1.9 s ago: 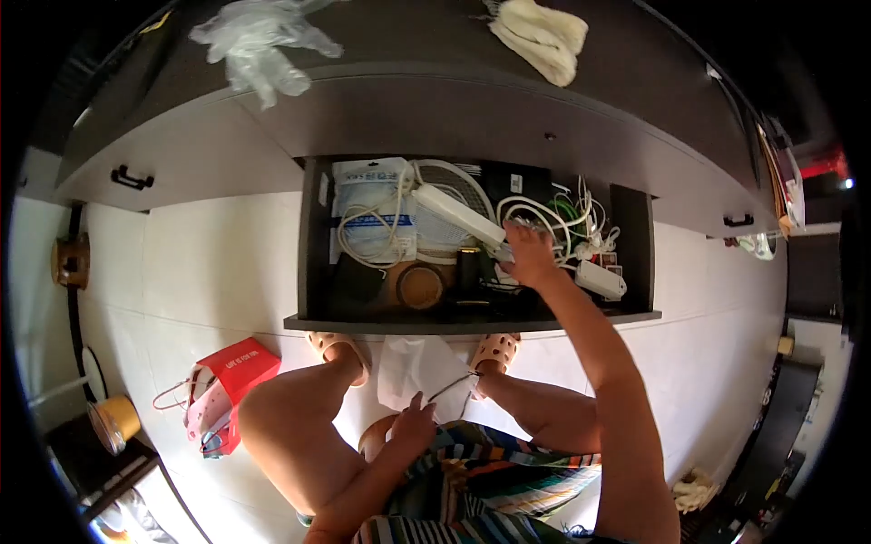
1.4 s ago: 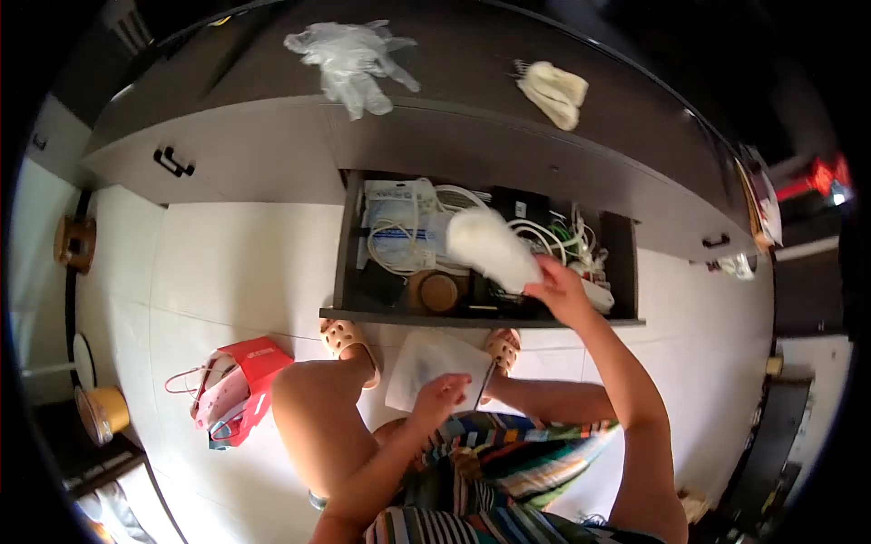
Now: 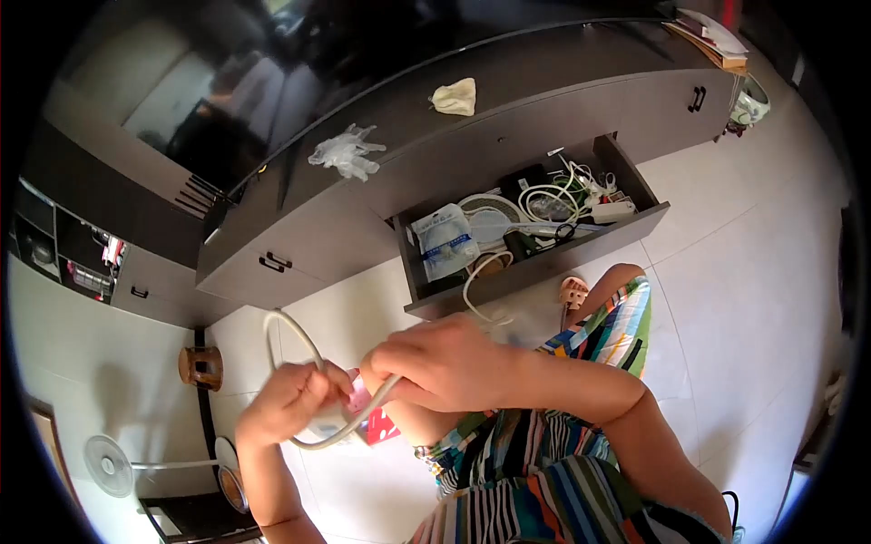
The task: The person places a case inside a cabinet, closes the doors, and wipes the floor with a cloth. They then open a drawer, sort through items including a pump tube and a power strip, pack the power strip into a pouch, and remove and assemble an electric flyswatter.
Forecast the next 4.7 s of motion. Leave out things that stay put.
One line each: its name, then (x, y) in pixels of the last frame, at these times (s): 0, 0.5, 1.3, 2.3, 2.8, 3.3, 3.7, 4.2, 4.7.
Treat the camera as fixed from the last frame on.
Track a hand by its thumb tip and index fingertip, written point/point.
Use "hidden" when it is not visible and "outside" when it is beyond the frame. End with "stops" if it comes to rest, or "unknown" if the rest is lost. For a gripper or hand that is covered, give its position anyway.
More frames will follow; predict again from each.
long white power strip with blue sockets: (331, 422) (399, 461) (446, 450) (339, 385) (401, 405) (450, 389) (501, 366) (547, 315) (566, 309)
left hand: (330, 380)/(340, 394) (301, 420)/(320, 443) (316, 394)/(369, 414) (346, 356)/(342, 342) (373, 479)/(383, 459) (393, 323)/(400, 326) (483, 279)/(487, 288) (502, 262)/(509, 264) (568, 347)/(554, 337)
right hand: (392, 393)/(389, 377) (397, 339)/(396, 326) (359, 386)/(369, 362) (411, 424)/(410, 407) (400, 433)/(347, 352) (426, 386)/(423, 324) (493, 344)/(489, 315) (556, 291)/(555, 269) (587, 269)/(584, 254)

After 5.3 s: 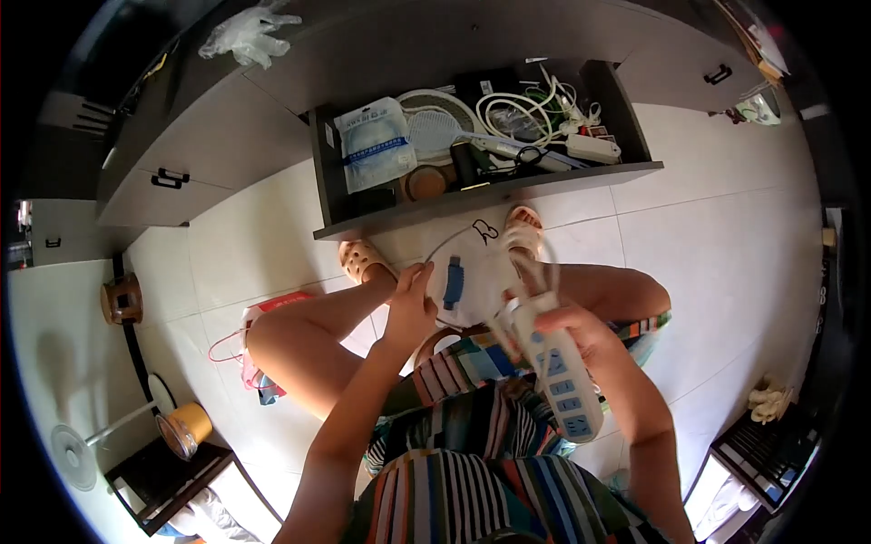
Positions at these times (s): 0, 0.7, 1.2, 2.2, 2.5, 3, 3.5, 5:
long white power strip with blue sockets: (559, 373) (475, 315) (472, 320) (461, 271) (459, 278) hidden hidden (489, 235)
translucent white drawstring pouch: (474, 275) (462, 274) (457, 295) (433, 289) (432, 289) (456, 277) stops
black card wallet: (372, 201) (372, 201) (372, 201) (372, 201) (373, 203) (367, 199) (308, 332) (384, 198)
left hand: (426, 299)/(432, 266) (444, 386)/(480, 345) (466, 381)/(498, 343) (461, 312)/(465, 306) (466, 314)/(468, 305) (358, 254)/(311, 217) (271, 422)/(206, 341) (376, 220)/(372, 188)
right hand: (545, 321)/(511, 295) (479, 259)/(467, 255) (446, 259)/(437, 263) (405, 178)/(405, 172) (374, 201)/(376, 187) (352, 177)/(358, 171) (306, 335)/(289, 285) (478, 147)/(475, 141)

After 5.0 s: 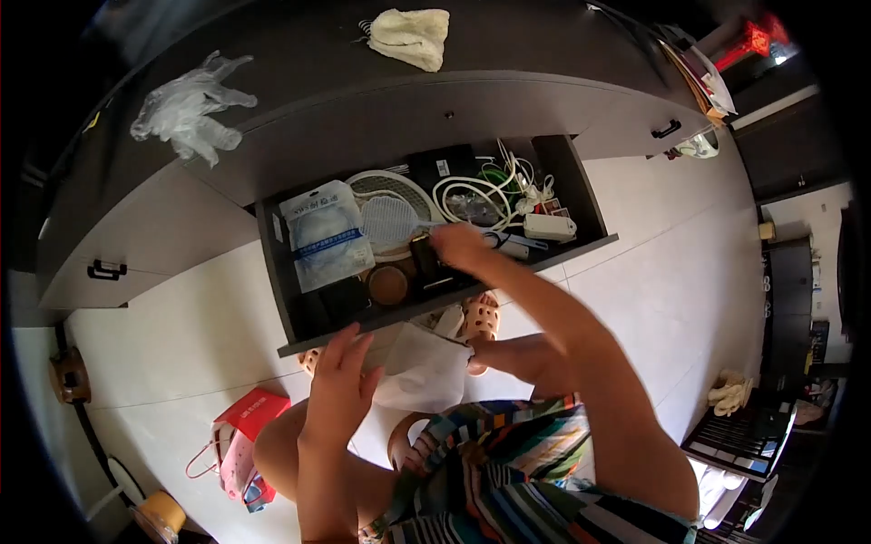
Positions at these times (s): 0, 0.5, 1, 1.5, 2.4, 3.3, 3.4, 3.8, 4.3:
chunky white power strip: (550, 227) (540, 225) (639, 276) outside outside hidden hidden hidden hidden
left hand: (374, 372)/(366, 339) (396, 361)/(390, 336) (454, 384)/(450, 361) (506, 514)/(500, 514) unknown
right hand: (445, 247)/(441, 239) (547, 231)/(543, 213) (655, 254)/(615, 253) (535, 468)/(550, 428) outside (501, 440)/(496, 428) (509, 463)/(494, 444) (283, 484)/(270, 410) (230, 468)/(219, 422)

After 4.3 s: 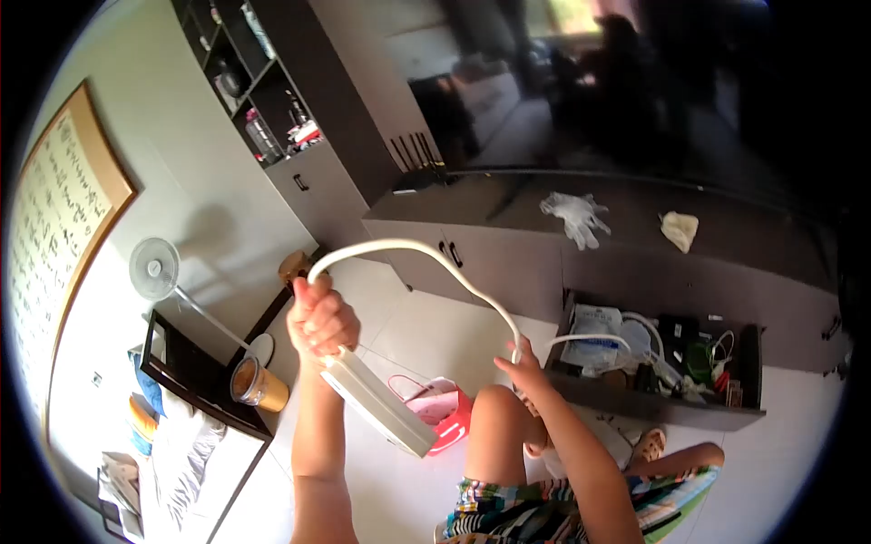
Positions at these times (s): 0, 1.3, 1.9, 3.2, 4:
chunky white power strip: (380, 403) (549, 385) (409, 302) (546, 435) (584, 449)
left hand: (297, 278)/(305, 307) (594, 325)/(571, 337) (308, 253)/(319, 270) (601, 386)/(592, 390) (622, 385)/(612, 382)
right hand: (499, 357)/(515, 339) (587, 316)/(619, 307) (623, 393)/(629, 395) (641, 435)/(622, 408) (623, 446)/(632, 413)

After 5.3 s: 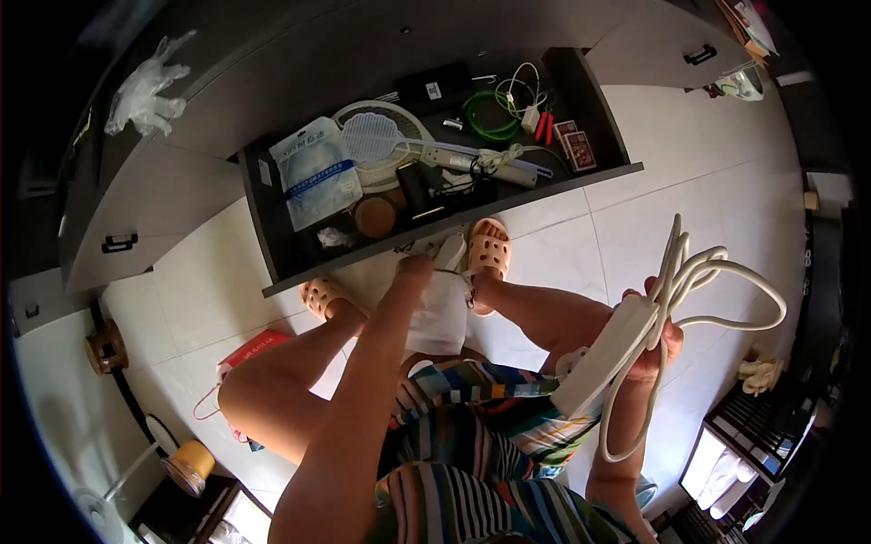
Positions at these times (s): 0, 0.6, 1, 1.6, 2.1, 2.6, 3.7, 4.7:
long white power strip with blue sockets: (448, 256) (446, 263) (443, 268) (460, 426) (432, 540) (408, 512) hidden (465, 518)
chunky white power strip: (606, 356) (588, 366) (582, 362) (558, 374) (484, 490) (505, 491) (461, 477) (471, 522)
translucent white drawstring pouch: (435, 311) (437, 313) (435, 315) (365, 450) outside (350, 519) outside outside
left hand: (427, 284)/(429, 267) (431, 276)/(413, 276) (415, 291)/(417, 291) (438, 396)/(441, 387) (390, 505)/(408, 489) (348, 465)/(363, 442) outside/(466, 532) outside/(408, 536)
right hand: (665, 325)/(650, 279) (656, 338)/(642, 277) (653, 339)/(640, 273) (641, 407)/(654, 339) (511, 513)/(544, 458) (532, 507)/(519, 439) (426, 481)/(403, 451) (519, 523)/(514, 474)

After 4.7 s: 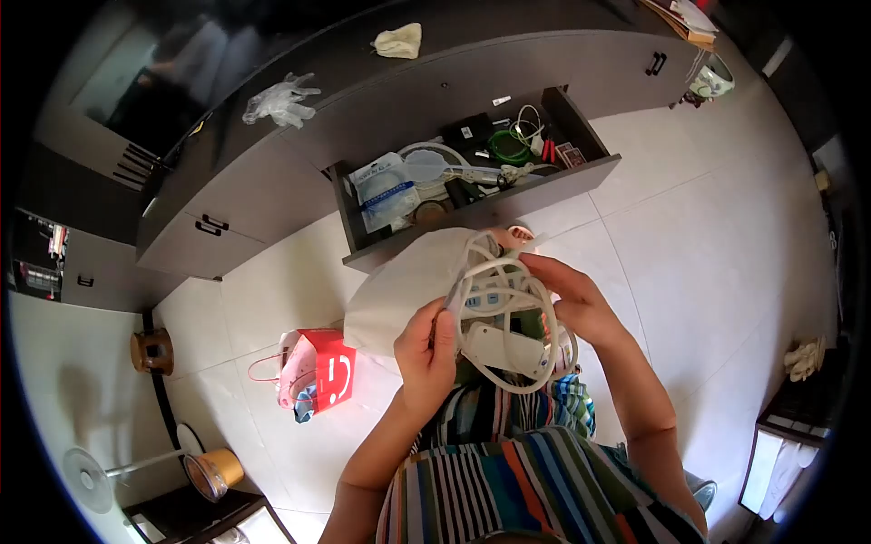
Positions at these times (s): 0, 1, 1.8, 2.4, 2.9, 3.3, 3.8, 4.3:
long white power strip with blue sockets: (493, 296) (514, 309) (494, 289) (435, 224) (397, 185) stops
chunky white power strip: (504, 350) (482, 360) (499, 363) (526, 344) (392, 220) (391, 214) (381, 208) (381, 208)
translucent white drawstring pouch: (412, 294) (429, 318) (430, 319) (485, 274) (373, 166) (376, 170) stops
left hand: (449, 316)/(447, 300) (487, 398)/(489, 386) (474, 382)/(455, 356) (504, 341)/(497, 320) (379, 194)/(384, 197) (377, 196)/(378, 196) (396, 179)/(380, 152) (400, 180)/(388, 155)
right hand: (538, 307)/(523, 259) (510, 378)/(520, 329) (506, 340)/(498, 291) (534, 344)/(534, 316) (397, 169)/(387, 180) (395, 178)/(390, 186) (385, 197)/(390, 190) (492, 174)/(490, 166)

